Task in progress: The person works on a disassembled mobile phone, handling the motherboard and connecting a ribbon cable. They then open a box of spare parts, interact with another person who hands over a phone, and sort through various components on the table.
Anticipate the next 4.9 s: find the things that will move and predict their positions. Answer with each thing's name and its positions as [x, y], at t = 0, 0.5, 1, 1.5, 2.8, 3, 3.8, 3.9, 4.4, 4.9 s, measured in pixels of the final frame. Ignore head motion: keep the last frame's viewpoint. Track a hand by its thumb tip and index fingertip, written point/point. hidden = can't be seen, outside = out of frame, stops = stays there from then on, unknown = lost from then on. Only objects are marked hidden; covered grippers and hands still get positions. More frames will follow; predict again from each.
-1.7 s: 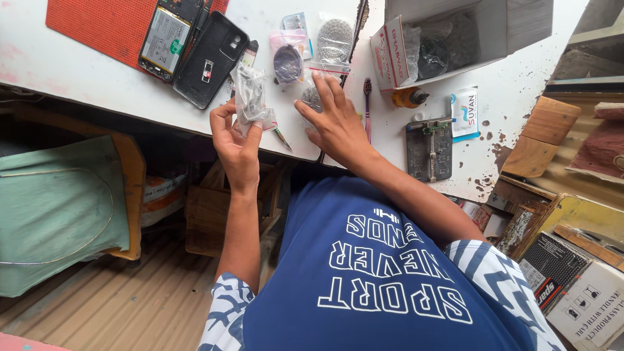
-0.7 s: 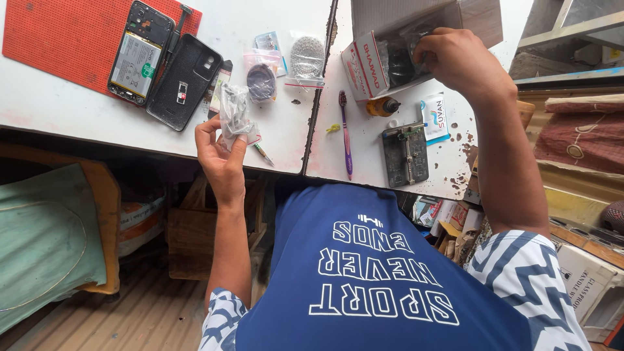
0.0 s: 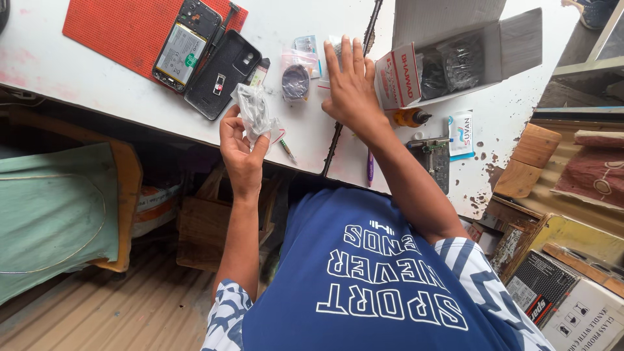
crumpled clear plastic bag of parts: [255, 113] [261, 115] [262, 118] [307, 138] [410, 85] [412, 96] [445, 36] [443, 34] [429, 51] [421, 72]
zip bag with round silver mesh: [336, 54] [438, 67] [435, 68] [431, 63] hidden hidden hidden hidden hidden hidden
red and white Bhajwad cardboard box: [444, 64] [444, 64] [444, 64] [432, 64] [434, 44] [432, 46] [446, 54] stops
left hand: [268, 134]/[249, 122] [271, 136]/[252, 122] [270, 139]/[252, 125] [295, 163]/[289, 154] [409, 74]/[392, 69] [391, 101]/[373, 91] [403, 66]/[392, 53] [413, 63]/[399, 52] [320, 31]/[324, 27] [313, 87]/[290, 44]
right hand: [336, 98]/[329, 42] [430, 108]/[442, 53] [436, 90]/[429, 62] [426, 81]/[448, 33] [404, 80]/[410, 44] [413, 82]/[399, 50] [452, 53]/[451, 27] [449, 55]/[463, 10] [408, 83]/[411, 65] [419, 74]/[418, 67]

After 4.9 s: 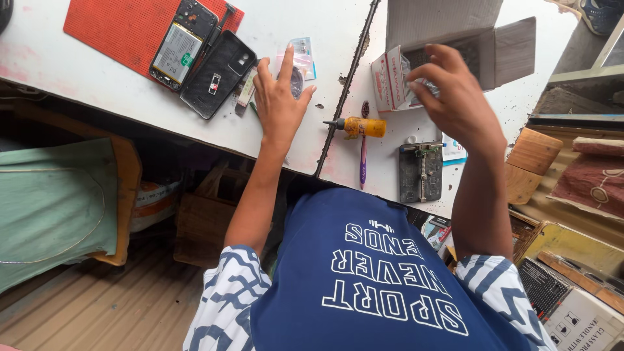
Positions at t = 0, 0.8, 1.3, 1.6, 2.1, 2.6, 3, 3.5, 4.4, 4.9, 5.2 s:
pink bag with dark tape roll: [293, 78] [262, 88] [456, 68] [442, 71] [420, 77] [420, 77] [420, 77] [420, 77] hidden hidden hidden
small blue-edged clear packet: [302, 53] [293, 65] [488, 49] [458, 67] [458, 67] [458, 67] hidden hidden hidden hidden hidden
white and blue Suvan packet: [453, 149] [453, 149] [453, 149] [453, 149] [438, 140] [500, 59] [452, 58] [465, 70] [465, 70] hidden hidden
red and white Bhajwad cardboard box: [434, 66] [434, 66] [434, 66] [434, 66] [434, 66] [422, 64] [423, 64] [429, 67] [423, 67] [420, 71] [416, 73]
left hand: [312, 91]/[290, 48] [288, 80]/[255, 63] [453, 47]/[459, 35] [420, 46]/[422, 45] [358, 80]/[351, 47] [377, 91]/[376, 55] [385, 87]/[380, 55] [400, 81]/[384, 53] [372, 56]/[354, 35] [382, 107]/[398, 94] [376, 119]/[388, 99]
right hand: [417, 82]/[416, 75] [299, 79]/[291, 39] [478, 44]/[490, 29] [494, 48]/[500, 29] [427, 141]/[450, 129] [460, 63]/[472, 57] [435, 71]/[446, 52] [532, 62]/[555, 52] [435, 84]/[492, 36] [440, 104]/[449, 88] [442, 109]/[444, 99]

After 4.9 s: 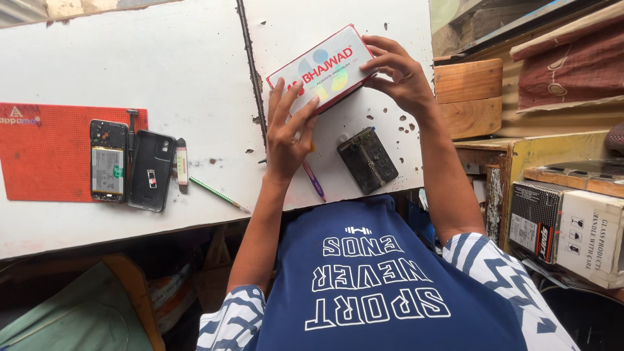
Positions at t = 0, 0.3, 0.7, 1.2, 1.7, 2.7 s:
red and white Bhajwad cardboard box: [322, 74] [320, 77] [330, 72] [523, 202] [611, 239] hidden
left hand: [315, 116]/[319, 99] [315, 128]/[315, 107] [311, 121]/[282, 54] [397, 202]/[422, 128] [315, 162]/[316, 134] [258, 174]/[255, 169]
right hand: [363, 87]/[362, 71] [367, 90]/[364, 81] [369, 73]/[376, 43] [503, 223]/[483, 192] [602, 241]/[598, 225] [393, 178]/[392, 172]

